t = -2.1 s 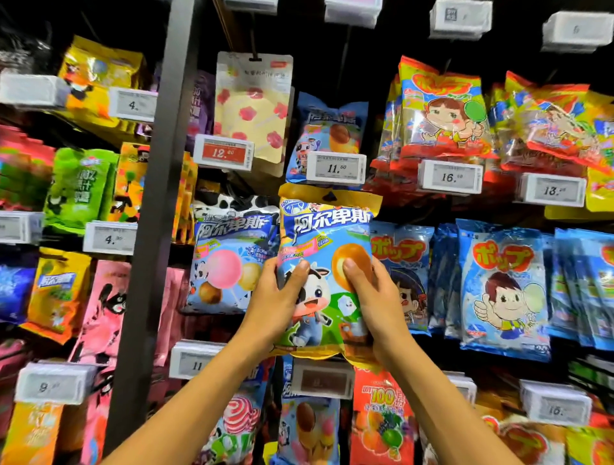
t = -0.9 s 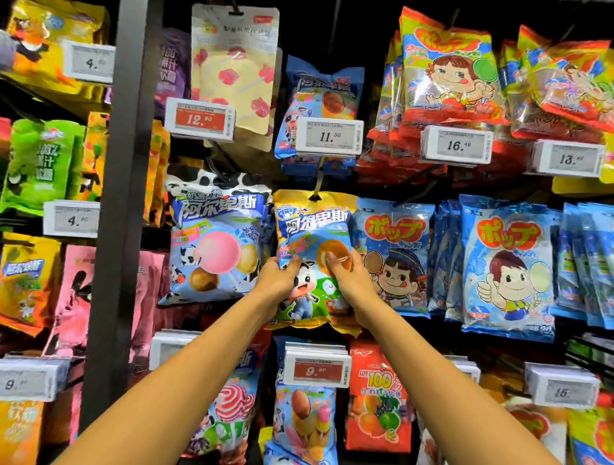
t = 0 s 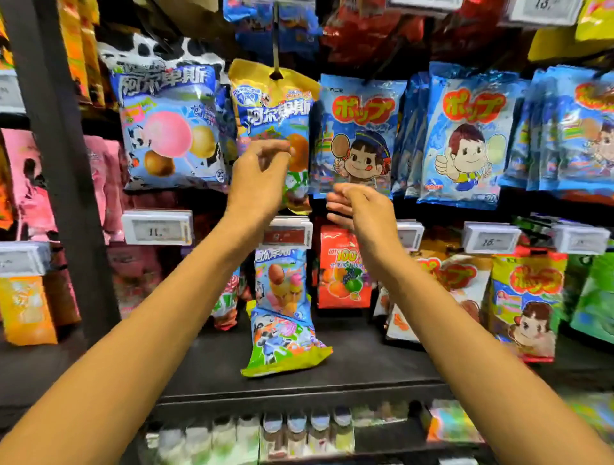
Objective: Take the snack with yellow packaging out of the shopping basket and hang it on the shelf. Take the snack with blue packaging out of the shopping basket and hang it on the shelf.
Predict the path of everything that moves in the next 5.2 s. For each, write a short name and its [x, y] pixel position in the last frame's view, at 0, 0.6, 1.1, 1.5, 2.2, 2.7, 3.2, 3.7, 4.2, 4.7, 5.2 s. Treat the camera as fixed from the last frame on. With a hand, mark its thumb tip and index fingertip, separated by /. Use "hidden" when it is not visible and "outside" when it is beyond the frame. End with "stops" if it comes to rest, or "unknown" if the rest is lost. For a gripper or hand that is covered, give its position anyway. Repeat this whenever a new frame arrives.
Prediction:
blue Peko pop candy bag: hidden outside outside outside outside outside outside outside outside [339, 352] [370, 243]
blue Peko pop candy bag: hidden outside outside outside outside outside outside outside outside [474, 306] [443, 186]
left hand: [283, 156]/[292, 151] outside outside outside outside outside outside outside outside/[279, 464] [345, 373]/[311, 321] [389, 237]/[356, 232]
right hand: [342, 190]/[332, 190] outside outside outside outside outside outside outside outside [472, 330]/[467, 294] [465, 172]/[423, 176]

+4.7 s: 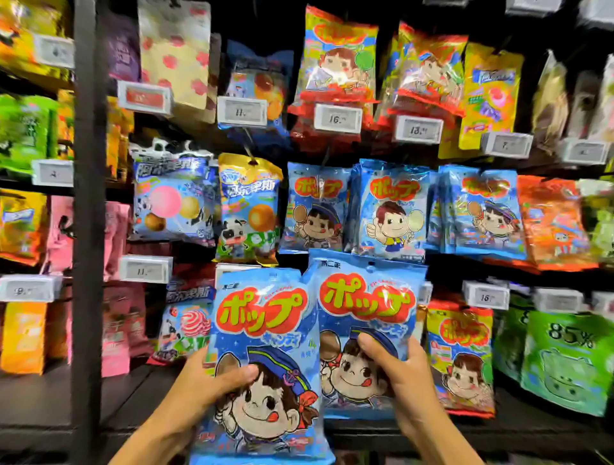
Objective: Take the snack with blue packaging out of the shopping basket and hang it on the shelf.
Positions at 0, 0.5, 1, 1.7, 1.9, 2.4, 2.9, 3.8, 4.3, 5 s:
blue Peko pop candy bag: [263, 369] [297, 281] [294, 228] [291, 218] [292, 214] [294, 217] [298, 219] [316, 192] [307, 207] [312, 209]
blue Peko pop candy bag: [363, 334] [359, 244] [348, 217] [343, 206] [343, 203] [345, 202] [346, 208] [357, 228] [353, 229] [347, 232]
left hand: [257, 378]/[247, 345] [295, 277]/[282, 275] [295, 223]/[277, 227] [292, 213]/[279, 218] [291, 211]/[282, 213] [295, 213]/[279, 218] [295, 216]/[287, 218] [314, 194]/[310, 189] [307, 208]/[298, 200] [313, 215]/[304, 204]
right hand: [352, 349]/[365, 326] [356, 236]/[339, 237] [332, 154]/[334, 168] [330, 149]/[339, 155] [338, 150]/[340, 154] [337, 153]/[341, 156] [331, 151]/[341, 153] [365, 165]/[357, 167] unknown

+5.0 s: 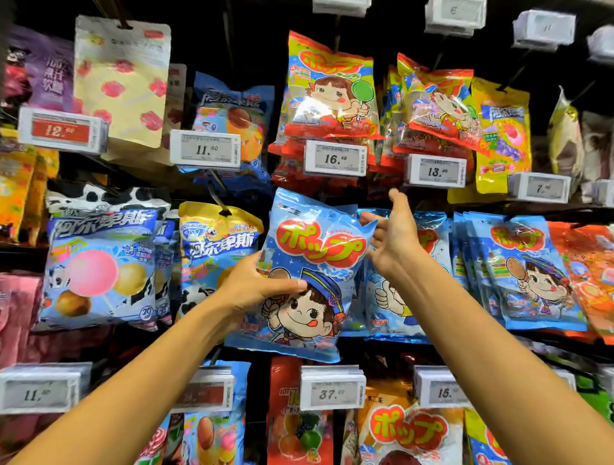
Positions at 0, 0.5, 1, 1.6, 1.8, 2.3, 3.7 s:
blue Peko pop candy bag: [305, 276] [320, 282] [316, 259] [315, 265] [316, 269] [315, 268] [313, 264]
left hand: [308, 286]/[293, 267] [311, 222]/[307, 223] [322, 195]/[311, 197] [322, 198]/[318, 210] [321, 202]/[318, 216] [319, 198]/[311, 210] [301, 317]/[281, 306]
right hand: [384, 191]/[358, 214] [328, 211]/[332, 202] [326, 193]/[330, 187] [327, 191]/[321, 201] [324, 196]/[322, 201] [324, 198]/[323, 195] [381, 334]/[382, 329]

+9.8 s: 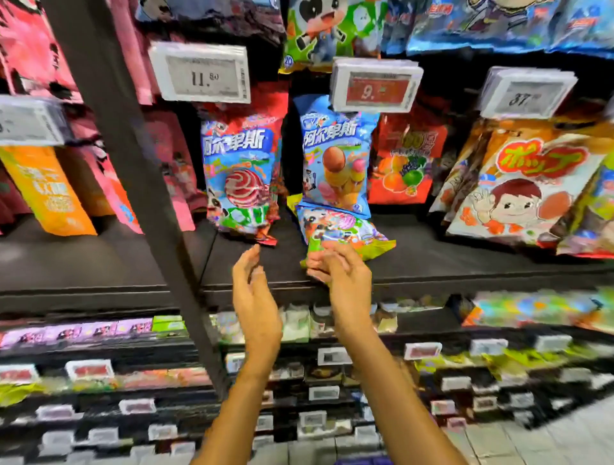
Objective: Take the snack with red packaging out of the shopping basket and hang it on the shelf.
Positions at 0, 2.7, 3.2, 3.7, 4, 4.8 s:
red swirl lollipop bag: hidden hidden hidden [259, 225] [246, 204] [243, 210]

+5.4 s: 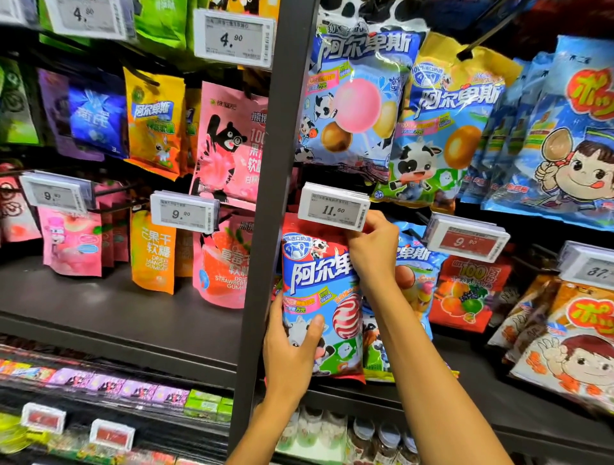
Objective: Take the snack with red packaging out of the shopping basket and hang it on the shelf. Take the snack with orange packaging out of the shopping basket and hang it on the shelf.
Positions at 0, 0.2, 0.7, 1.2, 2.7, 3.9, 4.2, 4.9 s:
left hand: [320, 316]/[291, 287] [320, 307]/[295, 285] [308, 303]/[282, 274] [300, 308]/[274, 274] [383, 455]/[370, 415] outside outside outside
right hand: [346, 227]/[341, 213] [342, 223]/[341, 215] [346, 255]/[352, 232] [337, 269]/[353, 243] outside/[434, 461] outside outside outside

